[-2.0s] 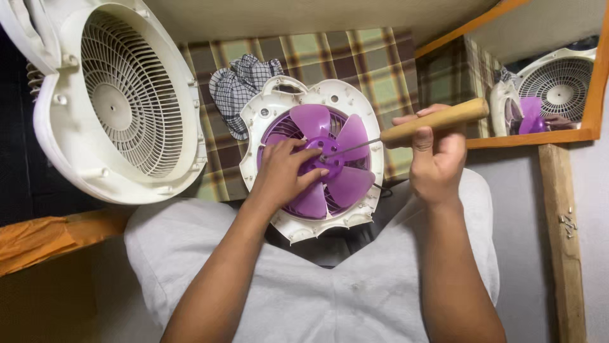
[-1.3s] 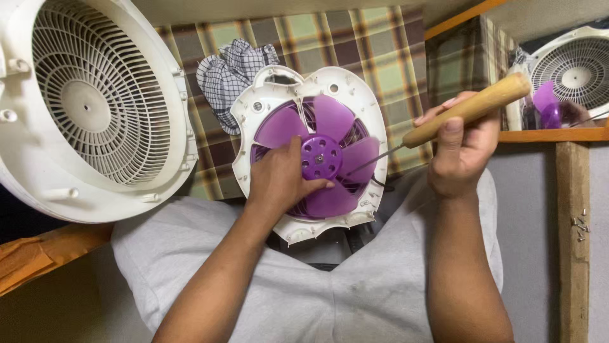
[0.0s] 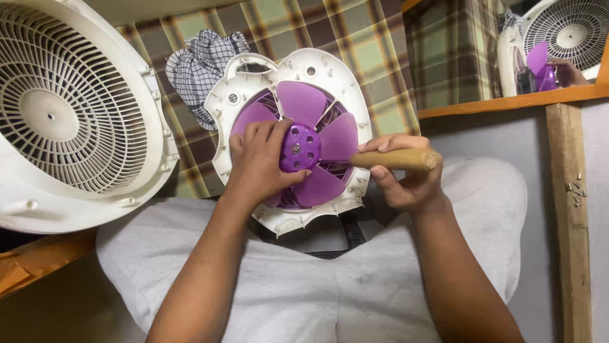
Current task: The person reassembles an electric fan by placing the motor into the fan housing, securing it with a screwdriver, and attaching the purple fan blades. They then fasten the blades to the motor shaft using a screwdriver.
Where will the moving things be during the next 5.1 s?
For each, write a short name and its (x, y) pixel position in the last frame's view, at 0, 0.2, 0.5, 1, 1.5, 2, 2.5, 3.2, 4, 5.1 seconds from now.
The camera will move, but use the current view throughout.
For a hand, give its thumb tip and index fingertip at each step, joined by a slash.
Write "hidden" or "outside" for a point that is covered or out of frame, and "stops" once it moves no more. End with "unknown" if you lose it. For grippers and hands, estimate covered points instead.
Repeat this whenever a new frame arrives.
wooden-handled screwdriver: (376, 160) (373, 164) (373, 170) (364, 181) (363, 175) (364, 170) (363, 173) (465, 139) (382, 114) (269, 115)
left hand: (306, 180)/(289, 121) (306, 181)/(288, 123) (305, 181)/(287, 122) (306, 178)/(288, 120) (306, 179)/(288, 120) (306, 179)/(288, 121) (306, 178)/(287, 122) (299, 182)/(273, 132) (279, 173)/(272, 121) (283, 172)/(278, 119)
right hand: (371, 166)/(387, 145) (372, 172)/(386, 150) (370, 177)/(386, 159) (345, 190)/(372, 172) (361, 189)/(357, 166) (343, 190)/(360, 165) (362, 197)/(390, 164) (585, 127)/(541, 141) (426, 119)/(445, 105) (266, 134)/(270, 104)

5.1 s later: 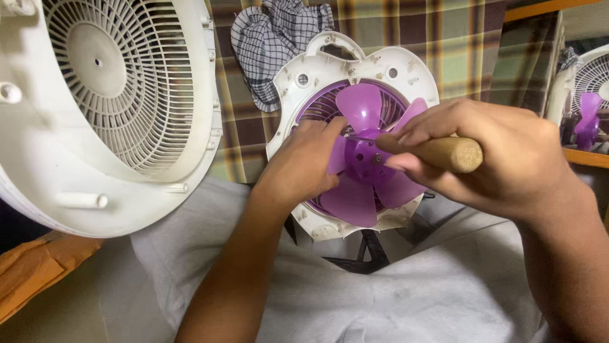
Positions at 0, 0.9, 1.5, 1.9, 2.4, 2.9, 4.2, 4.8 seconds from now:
wooden-handled screwdriver: (404, 147) (391, 152) (387, 148) (391, 143) (382, 145) (378, 145) (365, 140) (393, 159)
right hand: (388, 166)/(412, 135) (397, 170)/(404, 132) (384, 156)/(398, 127) (391, 148)/(406, 121) (374, 150)/(385, 120) (373, 155)/(382, 125) (358, 154)/(366, 112) (358, 141)/(420, 125)

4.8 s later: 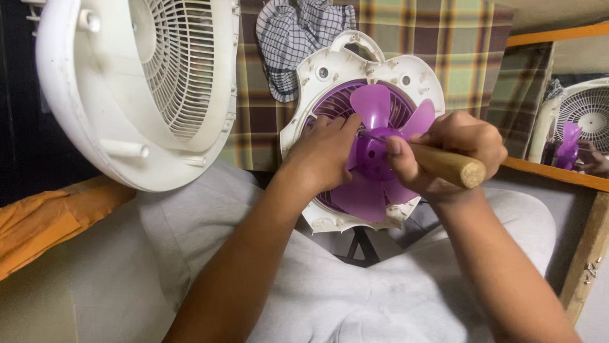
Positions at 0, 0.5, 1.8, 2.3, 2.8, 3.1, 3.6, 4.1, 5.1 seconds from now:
wooden-handled screwdriver: (417, 154) (417, 133) (409, 131) (410, 135) (413, 133) (420, 125) (497, 137) (520, 171) (494, 146)
purple fan blades: (380, 153) (381, 153) (380, 153) (381, 152) (379, 153) (379, 152) (378, 153) (375, 151) (360, 141)
left hand: (348, 179)/(360, 117) (347, 178)/(356, 121) (348, 178)/(356, 122) (346, 178)/(357, 116) (345, 179)/(356, 121) (344, 176)/(356, 118) (344, 179)/(355, 122) (343, 192)/(356, 135) (302, 127)/(261, 98)
right hand: (386, 134)/(446, 125) (446, 131)/(465, 106) (414, 128)/(437, 101) (406, 127)/(475, 108) (412, 138)/(461, 102) (426, 134)/(491, 88) (567, 151)/(594, 124) outside/(606, 166) (553, 178)/(523, 162)

